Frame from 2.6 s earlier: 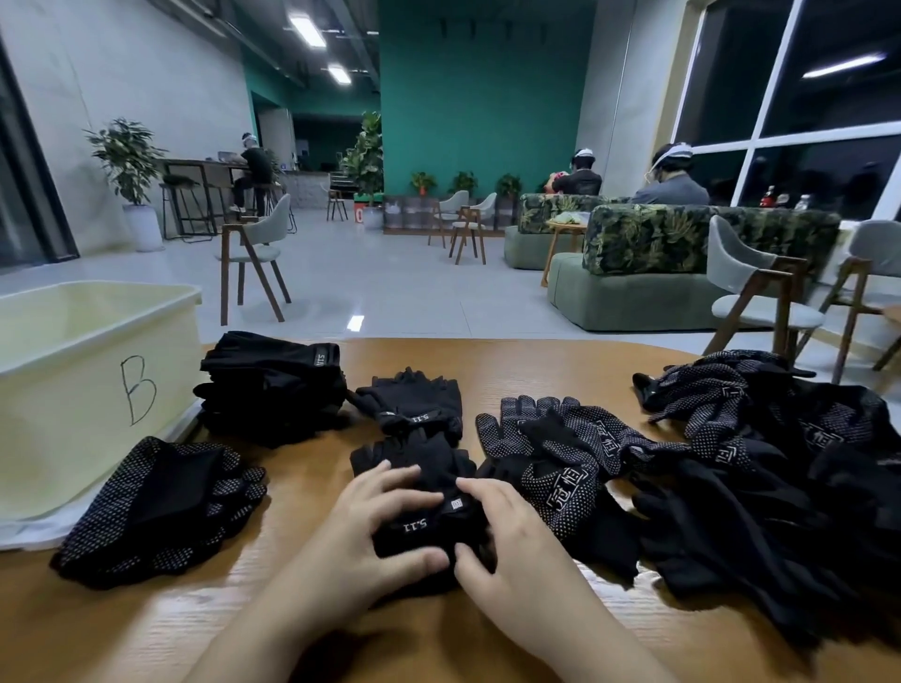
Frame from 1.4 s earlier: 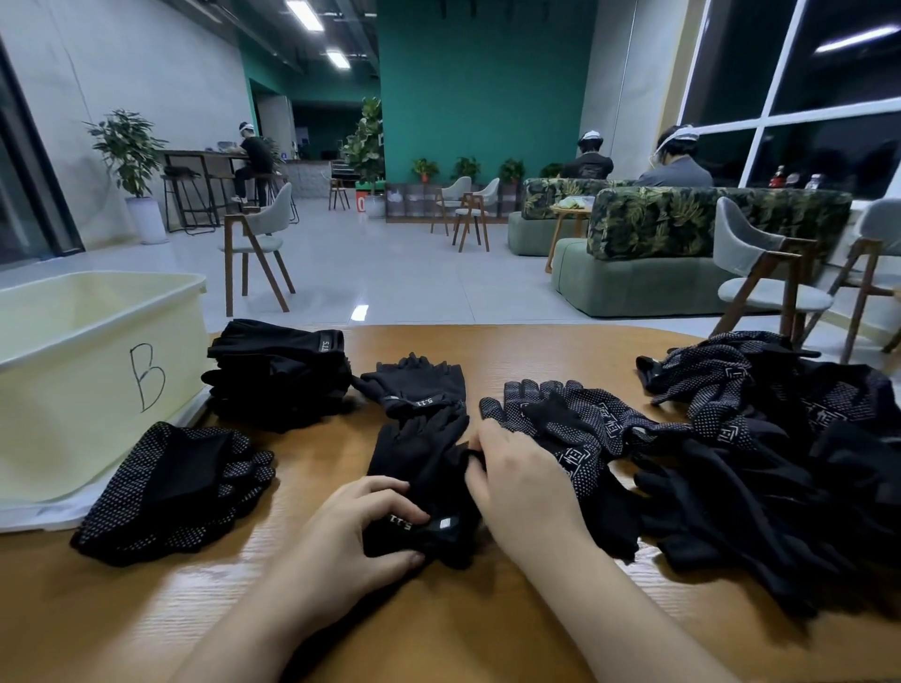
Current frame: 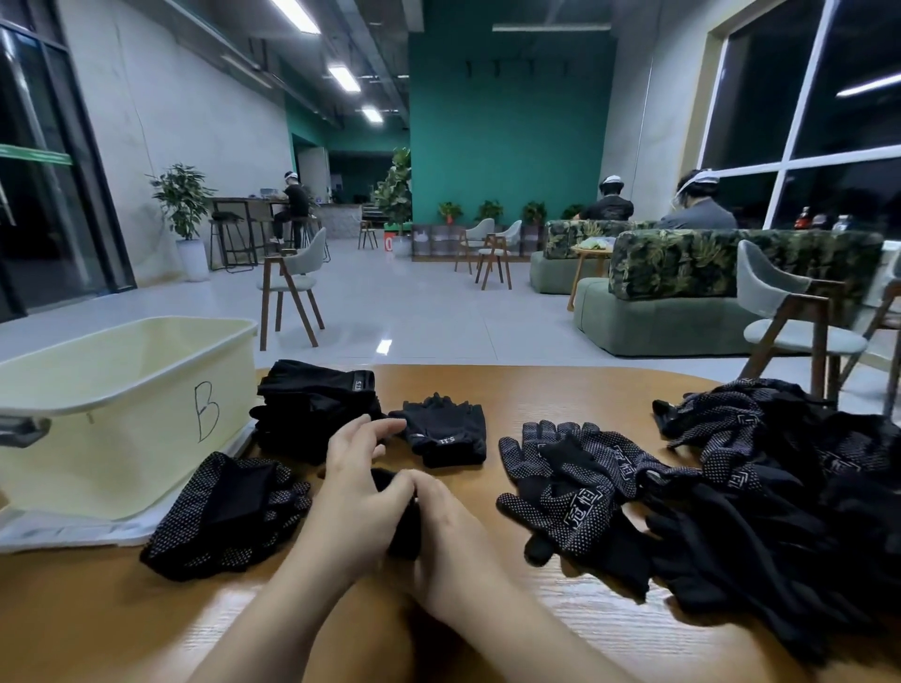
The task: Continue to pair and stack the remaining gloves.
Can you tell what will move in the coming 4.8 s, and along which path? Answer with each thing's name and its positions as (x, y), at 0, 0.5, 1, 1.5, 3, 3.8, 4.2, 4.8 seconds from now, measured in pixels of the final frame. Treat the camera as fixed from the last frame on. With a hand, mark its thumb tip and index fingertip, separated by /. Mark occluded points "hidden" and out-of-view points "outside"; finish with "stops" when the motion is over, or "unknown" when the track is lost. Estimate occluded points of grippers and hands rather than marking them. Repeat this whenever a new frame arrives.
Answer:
pair of black fingerless gloves: (398, 518) (402, 434) (330, 359) (334, 380) (318, 377) stops
plain black fingerless glove: (697, 563) hidden hidden hidden hidden (711, 565) (711, 565) (683, 576)
left hand: (401, 471)/(414, 424) (365, 450)/(369, 441) (296, 318)/(300, 319) (330, 363)/(327, 371) (429, 440)/(432, 409) (591, 585)/(608, 525) (591, 556)/(590, 507) (651, 595)/(652, 599)
right hand: (374, 546)/(388, 471) (433, 413)/(430, 401) (365, 350)/(369, 362) (358, 372)/(365, 374) (499, 441)/(491, 410) (725, 557)/(743, 516) (748, 553)/(749, 539) (729, 560)/(720, 547)

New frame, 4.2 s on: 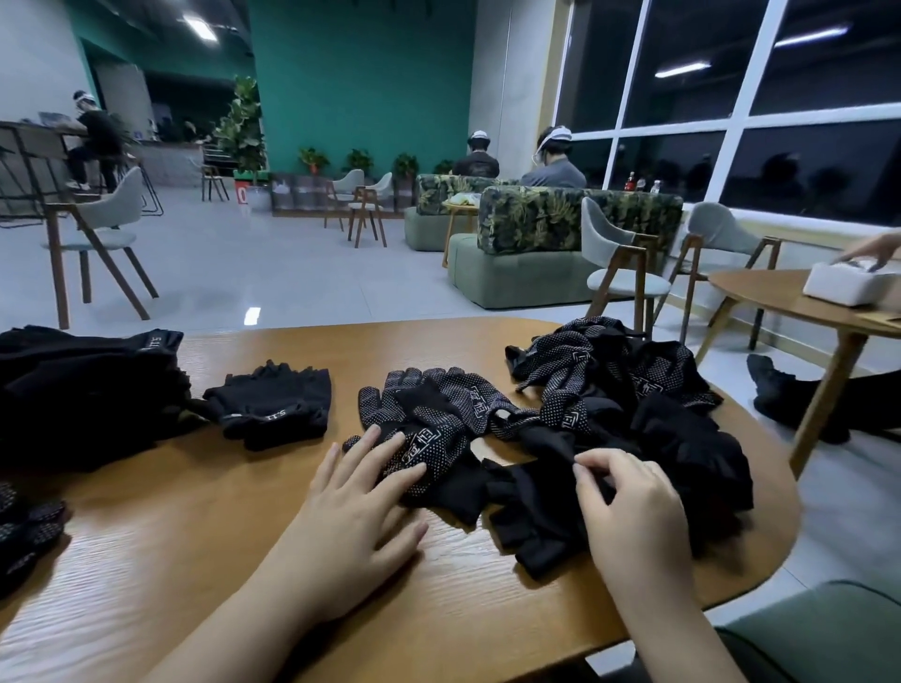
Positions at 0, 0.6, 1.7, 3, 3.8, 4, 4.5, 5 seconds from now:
plain black fingerless glove: (546, 500) (522, 516) (305, 529) (245, 530) (188, 583) (188, 583) (187, 574) (198, 496)
black fingerless glove with logo strap: (270, 401) (270, 401) (270, 401) (254, 402) (206, 474) (217, 505) (216, 505) (219, 462)
left hand: (429, 519)/(434, 465) (487, 548)/(489, 550) (202, 466)/(206, 432) (131, 490)/(147, 433) (136, 494)/(125, 432) (148, 473)/(143, 429) (164, 517)/(191, 457) (203, 533)/(187, 446)
right hand: (576, 482)/(577, 469) (561, 492)/(555, 481) (480, 488)/(468, 476) (274, 420)/(266, 404) (239, 521)/(255, 503) (234, 561)/(244, 540) (255, 566)/(245, 548) (287, 446)/(263, 424)

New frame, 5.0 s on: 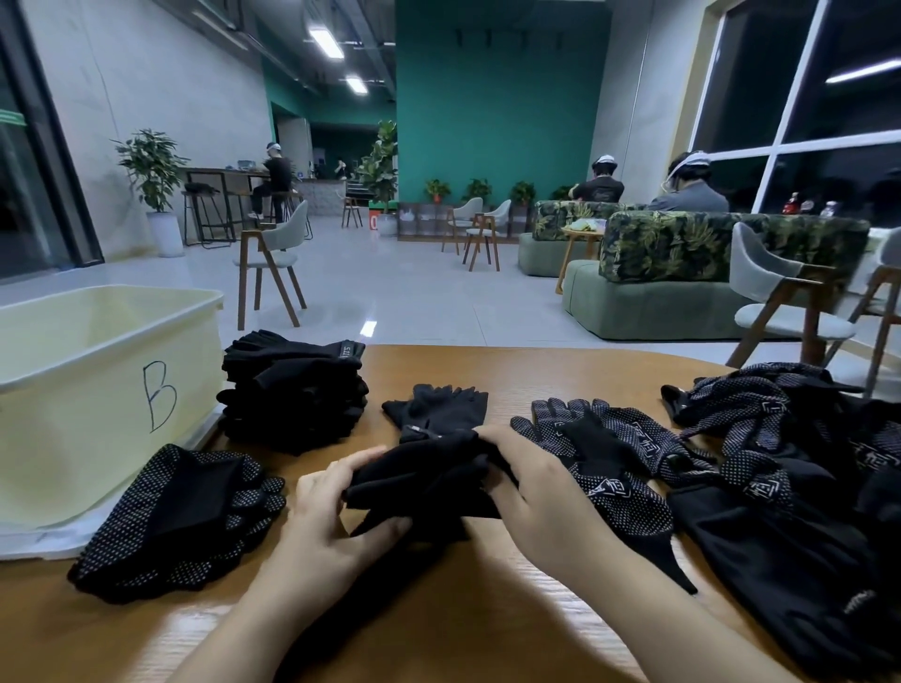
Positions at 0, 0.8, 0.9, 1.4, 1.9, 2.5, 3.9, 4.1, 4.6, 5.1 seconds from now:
plain black fingerless glove: (422, 500) (370, 405) (353, 394) (298, 329) hidden hidden hidden hidden hidden hidden
black fingerless glove with logo strap: (420, 469) (368, 378) (354, 369) (301, 313) (299, 346) (312, 341) (298, 342) stops
left hand: (410, 533)/(395, 450) (319, 398)/(328, 361) (282, 385)/(309, 340) (256, 311)/(285, 294) (294, 349)/(263, 351) (316, 334)/(299, 327) (325, 389)/(320, 353) (312, 365)/(293, 329) (418, 400)/(399, 362) (474, 453)/(445, 428)
right hand: (478, 465)/(453, 440) (455, 412)/(423, 383) (441, 396)/(408, 377) (333, 328)/(332, 316) (322, 348)/(322, 340) (339, 369)/(351, 325) (334, 404)/(318, 354) (344, 396)/(322, 341) (447, 432)/(423, 382) (669, 518)/(642, 474)

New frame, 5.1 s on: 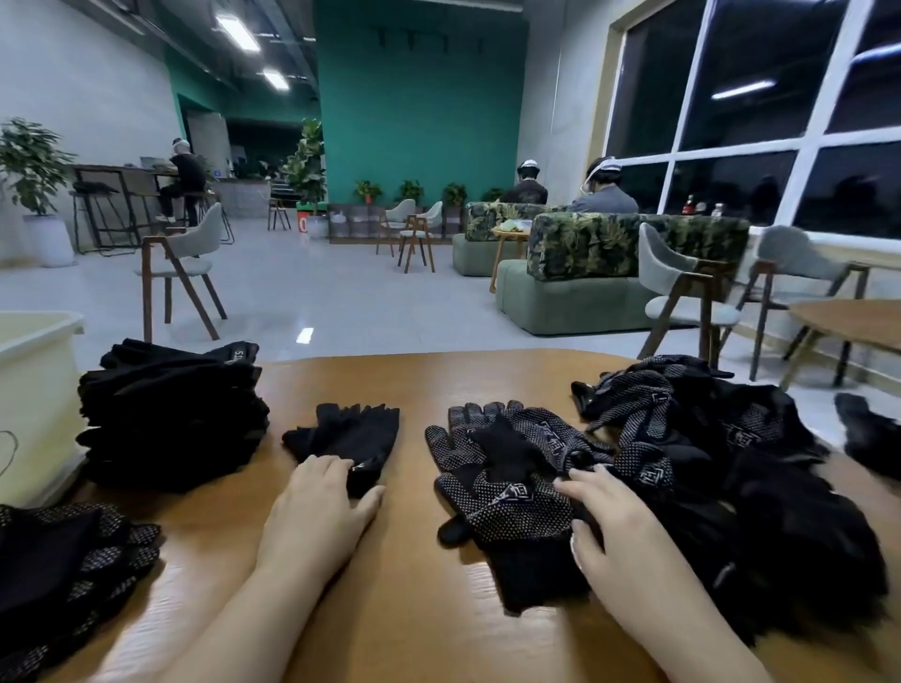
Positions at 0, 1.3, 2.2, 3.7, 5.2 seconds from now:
plain black fingerless glove: (690, 549) (379, 476) (355, 581) outside (361, 482)
black fingerless glove with logo strap: (348, 439) (348, 439) (356, 448) (362, 560) (355, 444)
left hand: (383, 472)/(354, 447) (358, 514)/(377, 483) (330, 657)/(329, 610) (322, 639)/(332, 628) (337, 499)/(350, 475)
right hand: (570, 518)/(545, 477) (418, 443)/(393, 420) (374, 471)/(367, 461) (361, 667)/(396, 609) (374, 495)/(367, 459)

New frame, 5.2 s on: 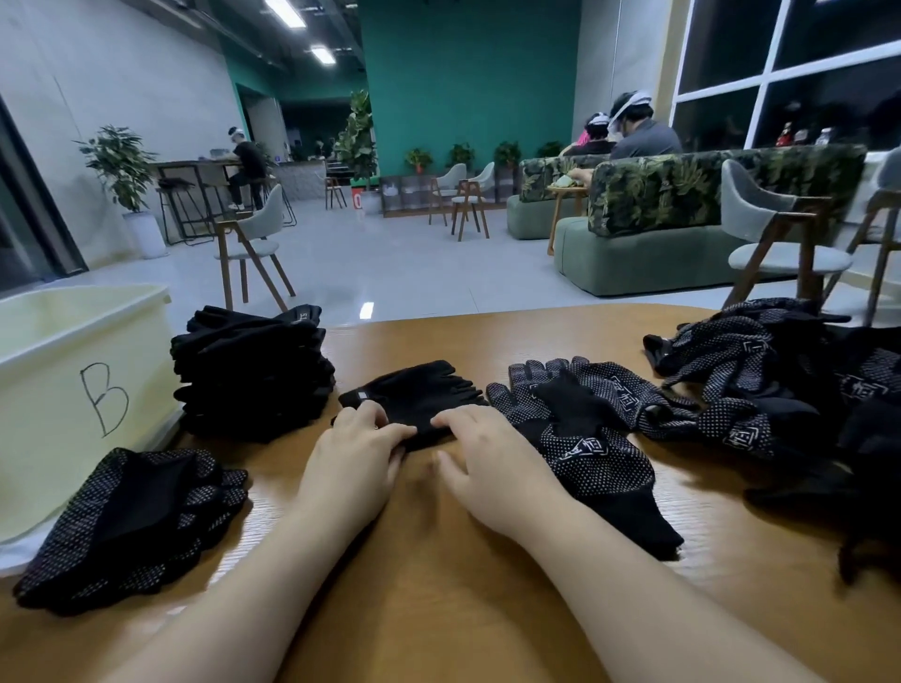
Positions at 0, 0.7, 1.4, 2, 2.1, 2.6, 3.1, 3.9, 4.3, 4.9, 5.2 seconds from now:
plain black fingerless glove: (420, 425) (401, 402) (401, 402) (401, 402) (401, 402) hidden hidden hidden hidden hidden hidden
black fingerless glove with logo strap: (414, 397) (393, 378) stops
black dotted grip glove: (594, 465) (594, 465) (580, 471) (542, 478) (538, 473) (485, 540) (477, 542) (456, 579) stops
black dotted grip glove: (612, 399) (612, 399) (612, 399) (612, 399) (612, 399) (612, 399) (612, 399) (605, 391) (611, 373) (474, 416) (464, 440)
left hand: (400, 450)/(411, 428) (418, 426)/(396, 383) (545, 524)/(570, 483) (497, 477)/(509, 459) (490, 475)/(485, 466) (389, 507)/(408, 500) (456, 548)/(462, 458) (488, 579)/(488, 567) (501, 578)/(520, 502) (451, 452)/(429, 368) (451, 464)/(452, 448)
right hand: (435, 445)/(426, 411) (599, 424)/(569, 399) (587, 463)/(620, 449) (525, 532)/(533, 479) (526, 518)/(529, 492) (533, 550)/(494, 518) (525, 538)/(500, 543) (564, 424)/(584, 395) (608, 377)/(597, 366) (502, 427)/(493, 420) (491, 463)/(489, 442)

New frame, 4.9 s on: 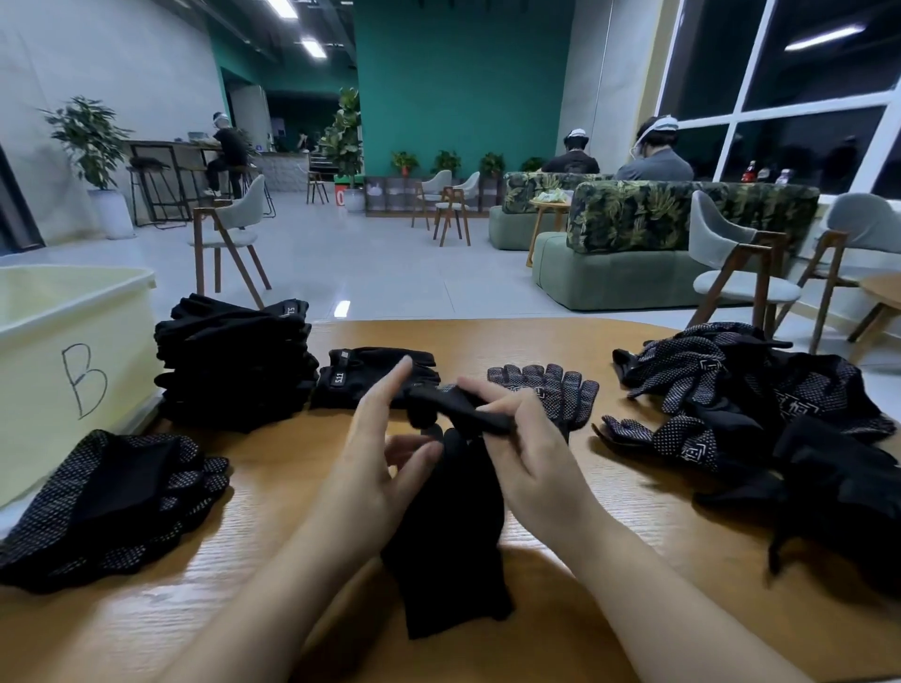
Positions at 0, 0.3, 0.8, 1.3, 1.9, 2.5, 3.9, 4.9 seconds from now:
black dotted grip glove: (458, 413) (447, 436) (440, 438) (446, 483) (447, 509) (451, 506) (431, 514) (423, 512)
left hand: (433, 446)/(419, 366) (433, 457)/(434, 442) (410, 487)/(416, 478) (411, 543)/(429, 528) (433, 604)/(429, 588) (447, 544)/(435, 532) (374, 464)/(386, 454) (391, 463)/(385, 422)
right hand: (483, 424)/(475, 417) (470, 458)/(469, 438) (469, 487)/(468, 472) (492, 527)/(481, 513) (506, 535)/(486, 560) (513, 465)/(465, 455) (422, 476)/(419, 451) (416, 467)/(432, 445)

